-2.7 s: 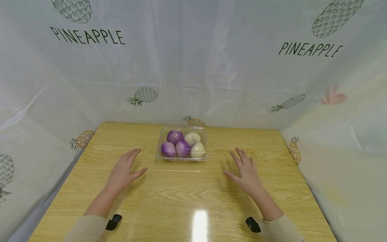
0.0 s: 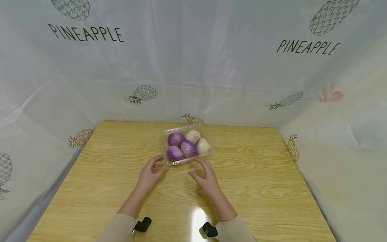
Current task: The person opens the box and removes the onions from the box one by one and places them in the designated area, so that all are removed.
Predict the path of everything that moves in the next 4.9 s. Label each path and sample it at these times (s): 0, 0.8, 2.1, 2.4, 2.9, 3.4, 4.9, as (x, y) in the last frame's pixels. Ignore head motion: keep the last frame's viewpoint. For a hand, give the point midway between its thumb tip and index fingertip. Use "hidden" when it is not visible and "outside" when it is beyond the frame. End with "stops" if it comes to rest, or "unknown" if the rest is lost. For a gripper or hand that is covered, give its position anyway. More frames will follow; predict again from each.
clear plastic clamshell box: (187, 145) (192, 146) (194, 145) (194, 145) (194, 145) (195, 147) (194, 150)
white onion: (203, 146) (207, 142) (210, 140) (210, 140) (210, 140) (211, 144) (211, 147)
left hand: (165, 164) (177, 171) (183, 173) (184, 171) (184, 169) (183, 171) (183, 174)
right hand: (192, 167) (190, 172) (189, 172) (189, 172) (189, 173) (187, 176) (186, 177)

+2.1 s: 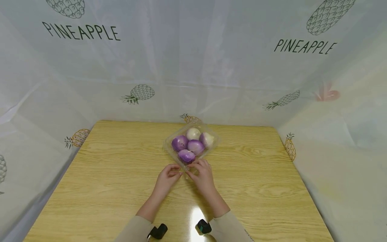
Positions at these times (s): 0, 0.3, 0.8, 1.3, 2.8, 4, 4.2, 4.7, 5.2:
white onion: (207, 140) (207, 140) (207, 140) (209, 144) (208, 146) (208, 146) (208, 145) (207, 147) (206, 150)
left hand: (181, 172) (182, 171) (182, 169) (180, 171) (180, 174) (179, 172) (179, 172) (179, 174) (172, 175)
right hand: (187, 172) (187, 172) (186, 172) (185, 176) (184, 177) (184, 176) (183, 176) (182, 177) (185, 174)

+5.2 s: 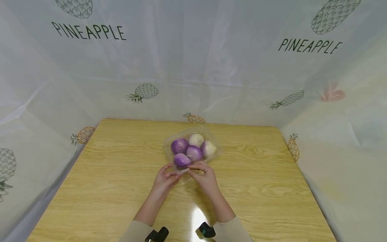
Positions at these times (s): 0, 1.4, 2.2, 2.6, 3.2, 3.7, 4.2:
clear plastic clamshell box: (192, 149) (176, 151) (172, 149) stops
white onion: (209, 149) (191, 158) (186, 159) stops
left hand: (175, 173) (149, 168) (144, 160) (144, 159) (159, 172) (174, 177) (184, 178)
right hand: (188, 172) (198, 174) (196, 173) (193, 173) (189, 174) stops

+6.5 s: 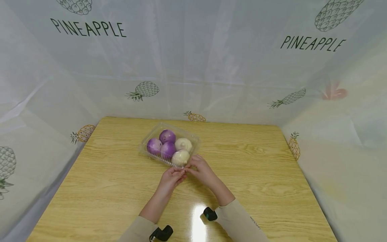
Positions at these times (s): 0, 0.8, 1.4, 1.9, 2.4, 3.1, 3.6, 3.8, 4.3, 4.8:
clear plastic clamshell box: (169, 146) (169, 147) (170, 147) (169, 147) (169, 148) (168, 150) (166, 152) (165, 153) (162, 154) (160, 154)
white onion: (180, 158) (180, 159) (181, 159) (180, 159) (181, 160) (181, 161) (180, 164) (179, 165) (175, 165) (173, 166)
left hand: (184, 173) (181, 173) (181, 173) (182, 172) (178, 174) (150, 170) (138, 166) (137, 165) (132, 165) (130, 168)
right hand: (185, 173) (186, 173) (186, 173) (185, 172) (186, 174) (187, 175) (187, 173) (187, 172) (185, 161) (187, 148)

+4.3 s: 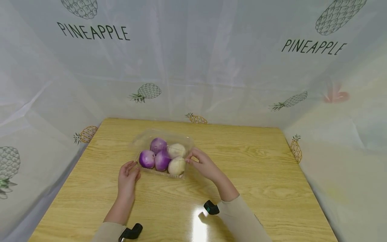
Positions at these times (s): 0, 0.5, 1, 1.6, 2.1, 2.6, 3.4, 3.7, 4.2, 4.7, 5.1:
left hand: (134, 166) (132, 169) (131, 171) (133, 169) (131, 168) (131, 168) (132, 169) (132, 173) stops
right hand: (186, 163) (188, 150) (192, 137) (191, 122) (184, 117) (187, 110) (189, 109) (188, 114) (187, 127) (182, 145) (178, 158)

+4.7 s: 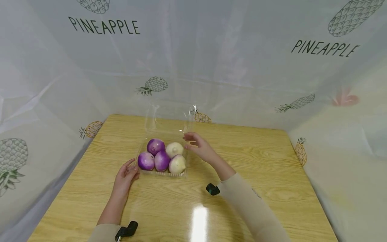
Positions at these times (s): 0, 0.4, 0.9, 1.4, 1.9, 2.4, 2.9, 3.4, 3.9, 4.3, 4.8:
white onion: (177, 165) (177, 165) (177, 165) (177, 165) (177, 165) (178, 162) (178, 157) (189, 144) (200, 140) stops
right hand: (184, 141) (180, 154) (179, 162) (180, 166) (180, 166) (180, 163) (180, 157) (193, 143) (203, 138) stops

